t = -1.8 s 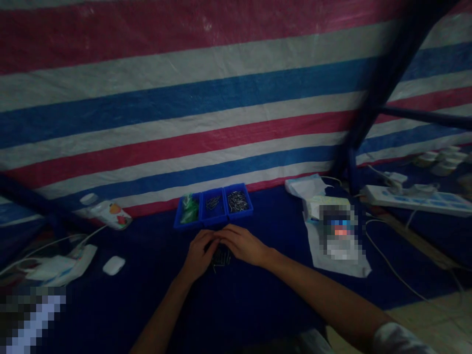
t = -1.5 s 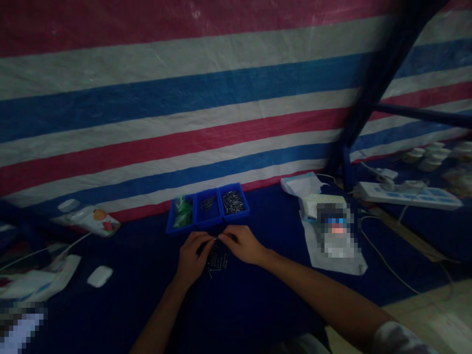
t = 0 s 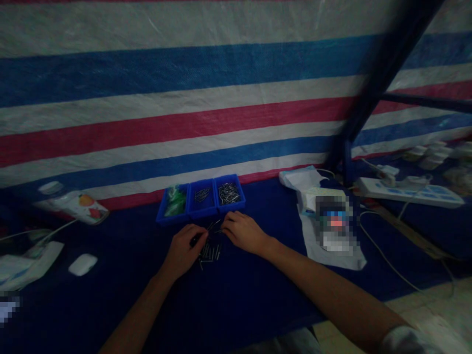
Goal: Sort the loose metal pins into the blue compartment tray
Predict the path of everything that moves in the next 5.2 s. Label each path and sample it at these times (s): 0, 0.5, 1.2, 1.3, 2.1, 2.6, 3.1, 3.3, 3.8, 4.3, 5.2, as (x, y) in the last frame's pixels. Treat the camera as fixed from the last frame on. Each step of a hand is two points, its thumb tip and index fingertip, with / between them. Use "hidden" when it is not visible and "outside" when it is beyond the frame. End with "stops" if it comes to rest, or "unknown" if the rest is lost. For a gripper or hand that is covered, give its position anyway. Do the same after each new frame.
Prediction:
thin metal pin: hidden hidden hidden hidden hidden (220, 209) (223, 205) (232, 216) hidden hidden hidden
left hand: (207, 233)/(208, 234) (207, 234)/(210, 230) (211, 238)/(216, 232) (211, 239)/(217, 232) (211, 239)/(215, 233) (209, 236)/(211, 232) (208, 236)/(211, 231) (208, 236)/(210, 231) (206, 234)/(210, 231) (204, 232)/(207, 230) (187, 229)/(201, 226)
right hand: (224, 230)/(222, 230) (225, 232)/(225, 232) (223, 229)/(215, 225) (224, 229)/(214, 225) (228, 223)/(224, 224) (227, 214)/(219, 207) (229, 203)/(228, 203) (232, 200)/(238, 214) (223, 239)/(222, 237) (224, 254)/(224, 250) (227, 252)/(220, 253)

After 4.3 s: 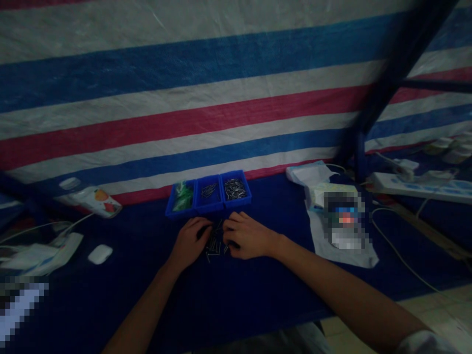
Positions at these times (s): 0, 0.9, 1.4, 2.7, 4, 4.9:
pile of loose metal pins: (216, 244) (212, 244) (212, 241) (211, 239) (224, 230) (217, 234)
left hand: (211, 227)/(214, 225) (195, 224)/(208, 221) (197, 224)/(209, 222) (206, 279)/(214, 275) (226, 234)/(227, 224) (223, 234)/(226, 232)
right hand: (230, 248)/(231, 245) (233, 247)/(226, 247) (234, 245)/(231, 245) (228, 238)/(220, 234) (242, 222)/(234, 219) (228, 215)/(234, 229)

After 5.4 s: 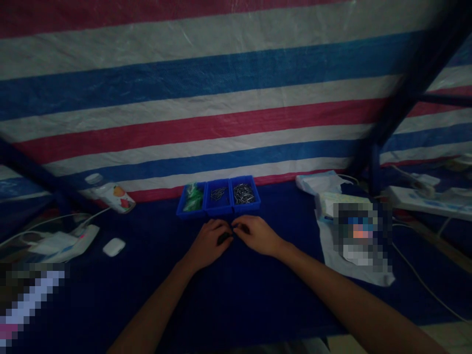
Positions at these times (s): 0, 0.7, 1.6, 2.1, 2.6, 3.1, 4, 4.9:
left hand: (231, 238)/(233, 236) (229, 238)/(234, 239) (226, 241)/(229, 228) (227, 238)/(229, 228) (227, 236)/(228, 230) (226, 235)/(228, 230) (226, 236)/(230, 230) (221, 244)/(220, 234)
right hand: (236, 230)/(231, 228) (332, 266)/(330, 256) (233, 237)/(234, 232) (237, 232)/(229, 229) (231, 230)/(226, 223) (227, 234)/(222, 233) (221, 228)/(222, 232) (249, 236)/(246, 233)

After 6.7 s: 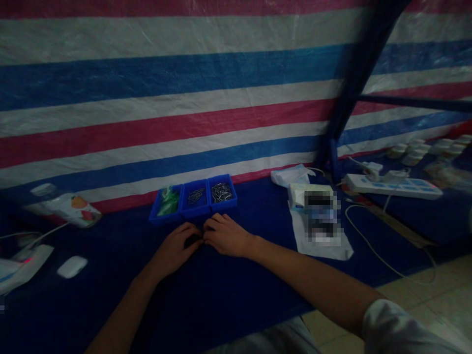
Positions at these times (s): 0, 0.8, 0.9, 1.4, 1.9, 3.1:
pile of loose metal pins: hidden (196, 238) (199, 238) (205, 232) stops
left hand: (201, 239)/(204, 238) (202, 239)/(204, 237) (202, 239)/(205, 236) (203, 236)/(204, 232) (200, 234)/(202, 232) (193, 229)/(195, 226)
right hand: (206, 242)/(207, 238) (205, 232)/(201, 233) (204, 228)/(202, 229) (209, 210)/(214, 225) (206, 218)/(205, 219) (203, 216)/(213, 227)

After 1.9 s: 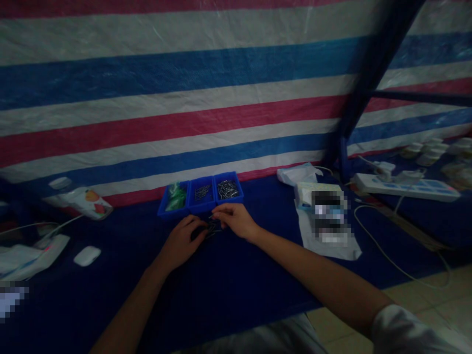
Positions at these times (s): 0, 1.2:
right hand: (213, 214)/(211, 215) (210, 212)/(220, 223)

